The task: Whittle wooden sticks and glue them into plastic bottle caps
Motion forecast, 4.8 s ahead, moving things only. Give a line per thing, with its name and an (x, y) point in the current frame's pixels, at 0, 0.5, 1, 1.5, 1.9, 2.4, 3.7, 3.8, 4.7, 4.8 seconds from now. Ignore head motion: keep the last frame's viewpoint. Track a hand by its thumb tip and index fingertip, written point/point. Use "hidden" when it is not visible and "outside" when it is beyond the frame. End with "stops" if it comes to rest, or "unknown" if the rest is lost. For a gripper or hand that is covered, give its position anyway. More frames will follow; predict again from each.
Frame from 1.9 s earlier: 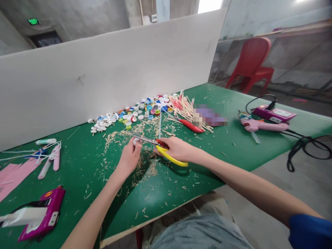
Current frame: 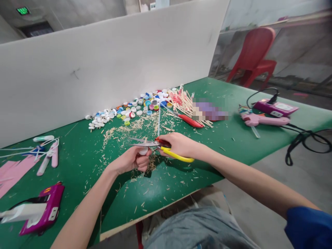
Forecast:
scissors with red and yellow handles: (161, 147) (166, 136) (171, 129) (179, 131) stops
white plastic bottle cap: (144, 150) (147, 151) (143, 141) (132, 134) (132, 134) (134, 135) (154, 135) (154, 135) (156, 131) (156, 131)
left hand: (148, 150)/(145, 155) (152, 149)/(151, 158) (145, 138)/(149, 140) (137, 133)/(137, 135) (137, 135)/(135, 135) (139, 137)/(136, 134) (154, 138)/(155, 130) (154, 138)/(156, 131) (159, 138)/(156, 134) (159, 138)/(157, 133)
right hand: (158, 151)/(164, 148) (163, 139)/(171, 140) (169, 132)/(177, 130) (162, 119)/(160, 121) (126, 121)/(126, 116) (130, 117)/(131, 116) (156, 134)/(154, 137) (156, 134)/(156, 138) (160, 137)/(159, 141) (160, 135)/(161, 141)

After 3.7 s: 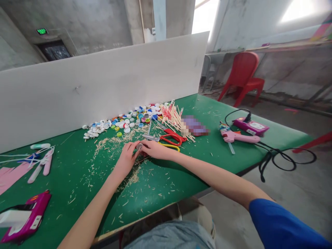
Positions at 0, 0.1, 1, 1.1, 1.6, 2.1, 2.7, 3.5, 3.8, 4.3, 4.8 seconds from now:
white plastic bottle cap: (139, 147) (139, 147) (140, 144) (140, 143) (140, 141) (196, 147) (214, 142) stops
pink hot glue gun: (234, 137) (234, 137) (234, 137) (234, 137) (234, 137) (234, 137) (234, 137) (248, 137) (255, 137) (254, 143) (252, 143)
left hand: (139, 150)/(141, 142) (138, 150)/(141, 143) (143, 150)/(142, 146) (143, 150)/(142, 145) (145, 145)/(141, 138) (199, 152)/(197, 147) (216, 146)/(213, 142) stops
right hand: (140, 146)/(139, 149) (140, 146)/(140, 150) (144, 149)/(144, 152) (143, 147)/(144, 153) (146, 133)/(144, 140) (222, 121)/(218, 119) (241, 139)/(237, 136) unknown

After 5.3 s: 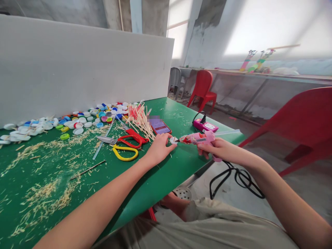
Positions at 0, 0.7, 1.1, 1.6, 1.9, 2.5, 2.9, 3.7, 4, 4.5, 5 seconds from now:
right hand: (196, 144)/(200, 155) (196, 143)/(203, 155) (196, 143)/(205, 155) (197, 144)/(207, 156) (196, 144)/(208, 156) (196, 144)/(208, 157) (196, 145)/(208, 157) (197, 145)/(209, 157) (196, 145)/(211, 158) (197, 144)/(202, 156) (197, 143)/(202, 155)

